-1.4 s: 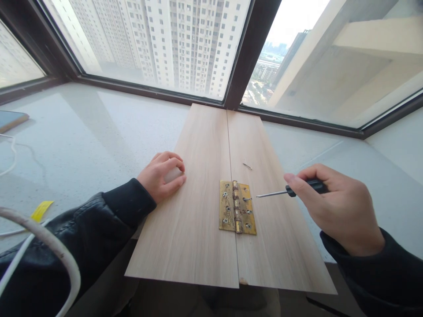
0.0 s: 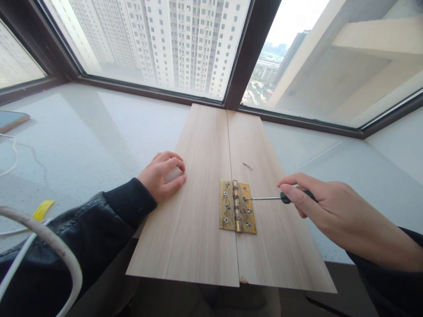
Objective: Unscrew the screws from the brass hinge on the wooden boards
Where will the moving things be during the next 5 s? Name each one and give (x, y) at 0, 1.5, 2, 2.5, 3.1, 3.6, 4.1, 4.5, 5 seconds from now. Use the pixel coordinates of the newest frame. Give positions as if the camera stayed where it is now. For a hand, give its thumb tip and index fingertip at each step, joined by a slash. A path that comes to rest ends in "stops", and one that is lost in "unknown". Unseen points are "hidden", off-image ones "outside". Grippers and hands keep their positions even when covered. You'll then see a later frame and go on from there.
black-handled screwdriver: (285, 197) (269, 201) (275, 182) (269, 160) (284, 197) (286, 204) (276, 204) (275, 207) (274, 203)
small metal screw: (247, 199) (247, 200) (256, 184) (249, 168) stops
right hand: (281, 189)/(280, 191) (248, 197)/(261, 210) (262, 183)/(264, 189) (254, 162)/(254, 163) (275, 195)/(272, 197) (284, 193)/(290, 202) (271, 199)/(281, 204) (264, 207)/(269, 209) (277, 196)/(277, 198)

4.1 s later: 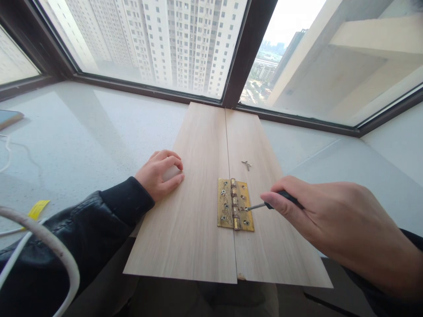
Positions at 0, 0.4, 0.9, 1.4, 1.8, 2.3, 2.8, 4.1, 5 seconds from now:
black-handled screwdriver: (273, 202) (272, 204) (271, 200) (260, 197) (266, 205) (268, 205) (263, 199) (264, 199) (269, 203)
right hand: (268, 196)/(279, 202) (262, 204)/(267, 206) (274, 194)/(274, 195) (264, 183)/(258, 184) (266, 183)/(274, 204) (280, 186)/(273, 197) (271, 186)/(262, 188) (274, 187)/(266, 184) (285, 185)/(272, 194)

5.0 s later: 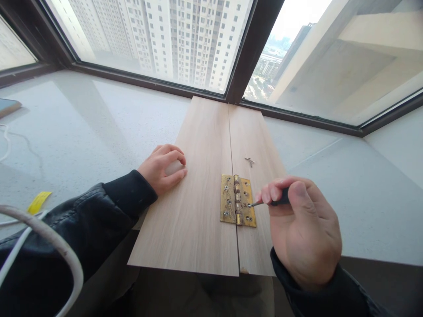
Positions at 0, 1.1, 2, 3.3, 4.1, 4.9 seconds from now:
black-handled screwdriver: (275, 199) (279, 197) (276, 196) (274, 193) (277, 193) (268, 192)
right hand: (292, 181)/(279, 190) (270, 197)/(293, 207) (270, 198)/(287, 201) (262, 186)/(306, 201) (271, 190)/(305, 197) (265, 191)/(252, 176)

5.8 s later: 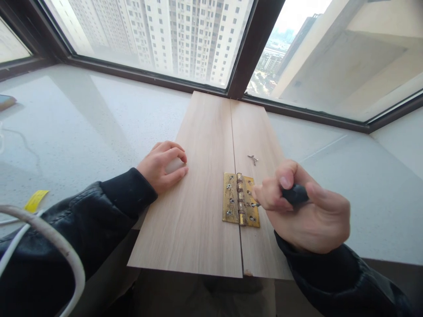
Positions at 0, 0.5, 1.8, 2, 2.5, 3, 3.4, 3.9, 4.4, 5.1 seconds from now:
black-handled screwdriver: (283, 198) (281, 198) (284, 196) (282, 200) (293, 200) (272, 207) (274, 210) (281, 203) (274, 197) (279, 214)
right hand: (303, 179)/(288, 193) (311, 186)/(287, 180) (325, 165)/(283, 197) (328, 179)/(284, 198) (406, 169)/(297, 200) (252, 199)/(265, 214) (263, 204)/(261, 209) (265, 198)/(258, 203) (254, 194)/(256, 199) (258, 206)/(259, 212)

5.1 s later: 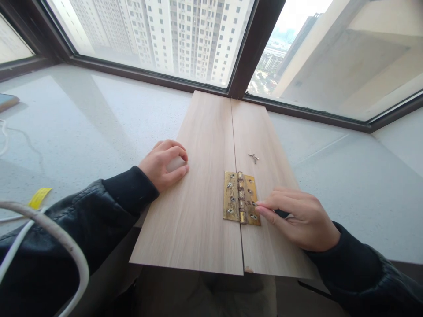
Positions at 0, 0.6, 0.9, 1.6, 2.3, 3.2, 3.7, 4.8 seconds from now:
black-handled screwdriver: (280, 212) (283, 206) (276, 203) (281, 203) (281, 211) (284, 206) (280, 203) (288, 174)
small metal screw: (254, 203) (256, 202) (256, 203) (256, 203) (256, 205) (256, 204) (257, 204) (264, 166)
right hand: (259, 205)/(261, 210) (261, 200)/(254, 201) (258, 198)/(262, 206) (259, 198)/(257, 200) (259, 201)/(262, 210) (260, 199)/(262, 206) (259, 197)/(262, 205) (270, 171)/(269, 173)

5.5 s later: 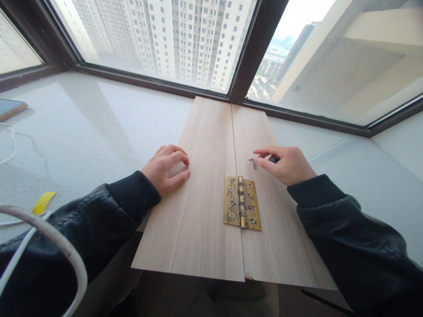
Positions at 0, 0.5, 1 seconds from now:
black-handled screwdriver: (274, 158) (327, 198) (293, 220)
right hand: (259, 159)/(255, 157) (348, 155)/(349, 193) (317, 190)/(310, 234)

